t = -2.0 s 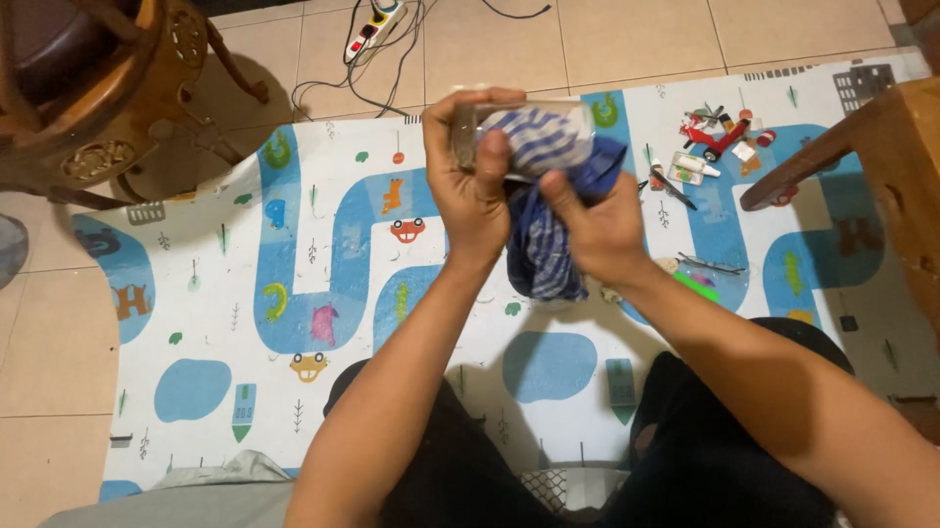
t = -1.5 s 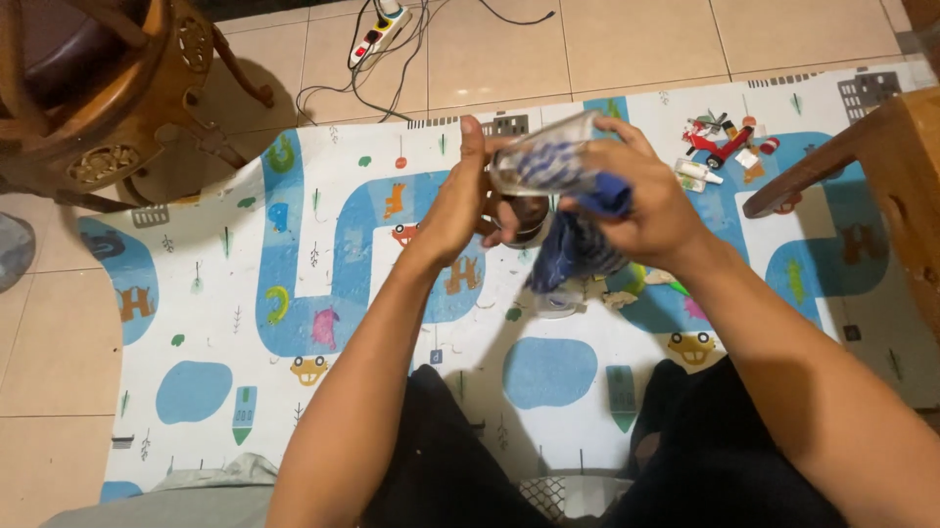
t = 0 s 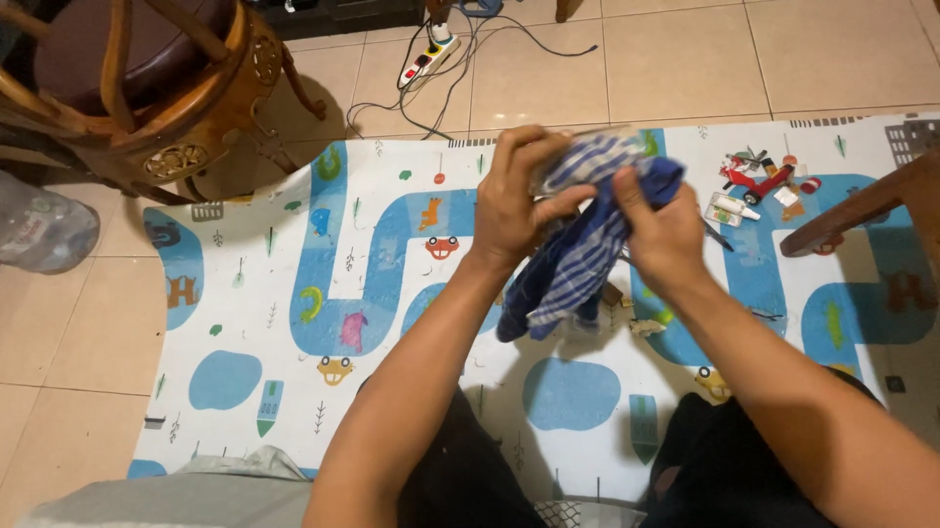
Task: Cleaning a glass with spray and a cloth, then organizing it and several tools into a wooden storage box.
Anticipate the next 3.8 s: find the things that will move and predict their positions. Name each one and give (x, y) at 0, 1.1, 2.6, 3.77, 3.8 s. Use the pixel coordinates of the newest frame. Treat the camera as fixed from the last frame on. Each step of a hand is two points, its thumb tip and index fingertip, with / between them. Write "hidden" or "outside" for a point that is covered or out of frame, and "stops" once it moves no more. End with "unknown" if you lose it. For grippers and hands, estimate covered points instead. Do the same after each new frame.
short clear glass: (580, 161) (597, 165) (603, 247) stops
blue checked cloth: (585, 235) (616, 234) (647, 264) (628, 254) (630, 254)
left hand: (595, 193)/(562, 139) (613, 219)/(575, 117) (606, 289)/(619, 285) (591, 202)/(603, 235) (591, 201)/(599, 245)
right hand: (622, 173)/(604, 184) (655, 154)/(651, 190) (654, 179)/(655, 221) (643, 165)/(638, 198) (643, 166)/(636, 194)

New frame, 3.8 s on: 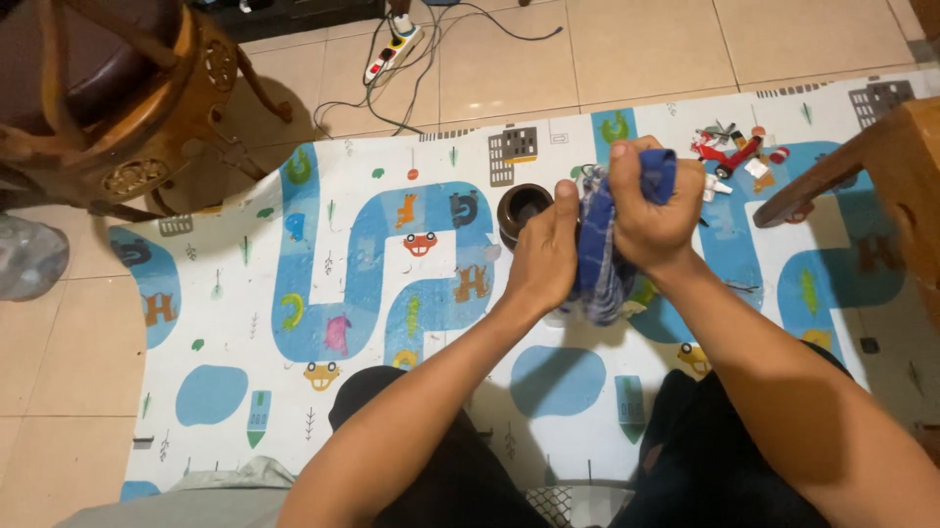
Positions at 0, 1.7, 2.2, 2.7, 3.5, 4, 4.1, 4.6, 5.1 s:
short clear glass: (582, 227) (622, 248) (656, 211) (677, 210) (685, 233) (666, 255) stops
blue checked cloth: (608, 238) (725, 228) hidden hidden (722, 351) stops
bundle of thin wires and plastic strips: (739, 287) (739, 287) (739, 287) (739, 287) (739, 287) (691, 281) (704, 276) (719, 220) (671, 258)
left hand: (567, 185)/(580, 229) (643, 277)/(603, 210) (666, 243)/(634, 172) (666, 250)/(655, 175) (682, 267)/(673, 229) (659, 288)/(654, 255) (661, 288)/(655, 256) (671, 288)/(663, 256) (666, 282)/(660, 251)
right hand: (616, 146)/(611, 175) (821, 169)/(814, 155) unknown

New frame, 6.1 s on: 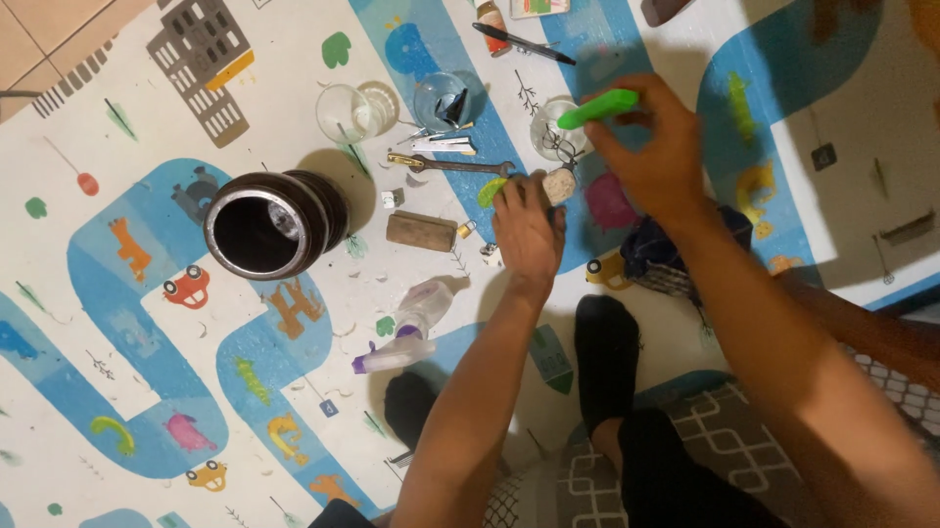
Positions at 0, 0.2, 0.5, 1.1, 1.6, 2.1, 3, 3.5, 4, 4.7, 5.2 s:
short clear glass: (558, 131) (558, 131) (558, 131) (558, 131) (562, 132) (559, 136) (558, 139) (548, 130) (578, 95) stops
green lighter: (598, 109) (576, 118) (565, 125) (565, 125) (561, 113) (557, 113) (554, 117) (548, 111) (571, 75) stops
beige stone: (558, 186) (559, 190) (571, 210) (642, 160) (620, 134) (567, 149) (562, 150) (548, 138) hidden hidden hidden
left hand: (561, 212)/(541, 171) (563, 212)/(542, 177) (587, 229)/(556, 202) (591, 190)/(572, 145) (572, 162)/(568, 133) (552, 138)/(546, 111) (542, 152)/(550, 107) (538, 170)/(494, 80) (652, 189)/(558, 79) unknown
right hand: (592, 123)/(609, 89) (579, 130)/(587, 93) (602, 143)/(597, 109) (635, 167)/(637, 151) (624, 146)/(640, 110) (575, 156)/(572, 128) (585, 168)/(560, 140) (541, 165)/(563, 91) (654, 195)/(735, 72) unknown

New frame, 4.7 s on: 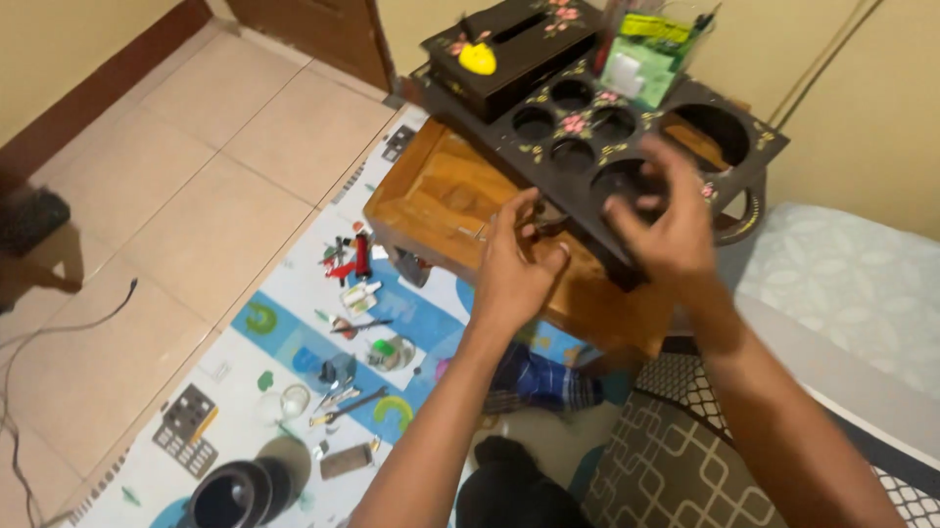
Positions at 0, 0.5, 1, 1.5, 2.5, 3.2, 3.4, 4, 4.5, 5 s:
green and yellow packet: (643, 62) (643, 62) (670, 60) (661, 27) (419, 312) (459, 318) (470, 320) stops
tall clear glass: (679, 29) (679, 29) (679, 29) (679, 29) (679, 29) (679, 29) (679, 29) (688, 43) (305, 298) (258, 409)
dark pens: (701, 26) (701, 26) (701, 26) (701, 26) (701, 26) (701, 26) (701, 26) (707, 26) (312, 318) (268, 414)
left hand: (561, 250)/(531, 193) (580, 212)/(556, 161) (556, 203)/(534, 158) (486, 200)/(464, 167) (379, 329)/(348, 323) (559, 147)/(515, 110) (596, 100)/(552, 64) (591, 131)/(545, 53) (361, 330)/(296, 278) (289, 449)/(256, 390)
right hand: (610, 204)/(641, 142) (667, 86)/(735, 52) (668, 65)/(714, 14) (656, 26)/(668, 9) (430, 320)/(438, 303) (640, 126)/(686, 77) (664, 82)/(745, 26) (663, 60)/(714, 5) (327, 286)/(311, 192) (276, 404)/(234, 366)

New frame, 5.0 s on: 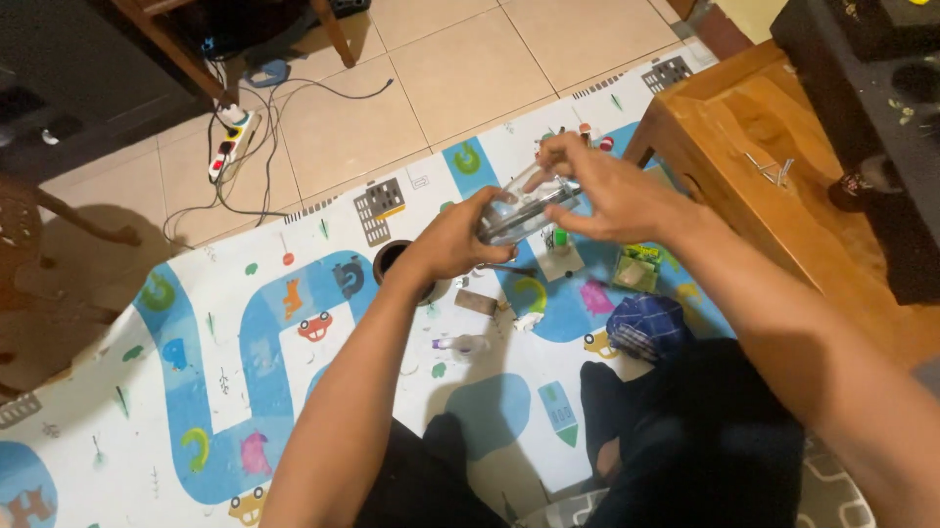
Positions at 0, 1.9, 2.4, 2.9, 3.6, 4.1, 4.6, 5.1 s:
tall clear glass: (526, 205) outside outside (677, 113) (384, 293) (294, 308) (272, 314) (277, 344)
clear spray bottle with purple nozzle: (463, 345) (463, 345) (463, 345) (463, 345) (463, 345) (488, 307) (456, 280) (391, 325)
left hand: (512, 256)/(507, 198) outside outside (698, 163)/(679, 118) (389, 309)/(374, 266) (265, 290)/(313, 286) (298, 369)/(239, 286) (289, 398)/(248, 309)

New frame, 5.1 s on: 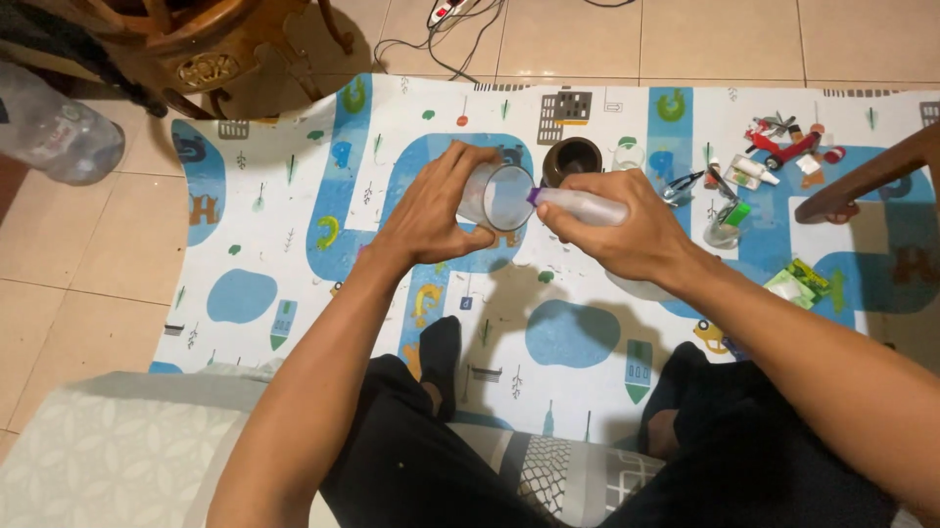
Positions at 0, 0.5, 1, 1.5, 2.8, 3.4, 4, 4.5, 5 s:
blue checked cloth: (739, 349) (739, 349) (739, 349) (739, 349) (739, 349) (739, 349) (759, 342) (779, 332) (831, 248)
tall clear glass: (496, 197) (499, 198) (453, 161) (442, 157) (441, 172) (583, 209) (595, 196) (559, 190) (537, 201)
clear spray bottle with purple nozzle: (599, 223) (589, 231) (598, 224) (588, 229) (587, 217) (614, 257) (576, 264) stops
left hand: (484, 239)/(494, 160) (492, 238)/(493, 160) (463, 181)/(447, 126) (423, 126)/(441, 113) (444, 140)/(435, 138) (590, 188)/(585, 186) (597, 177)/(605, 174) (559, 158)/(576, 158) (511, 154)/(557, 148)
right hand: (543, 213)/(557, 229) (525, 218)/(534, 220) (544, 193)/(538, 195) (529, 199)/(527, 206) (563, 186)/(566, 162) (609, 246)/(617, 228) (751, 350)/(805, 343) (845, 312)/(827, 316) (861, 222)/(877, 159)

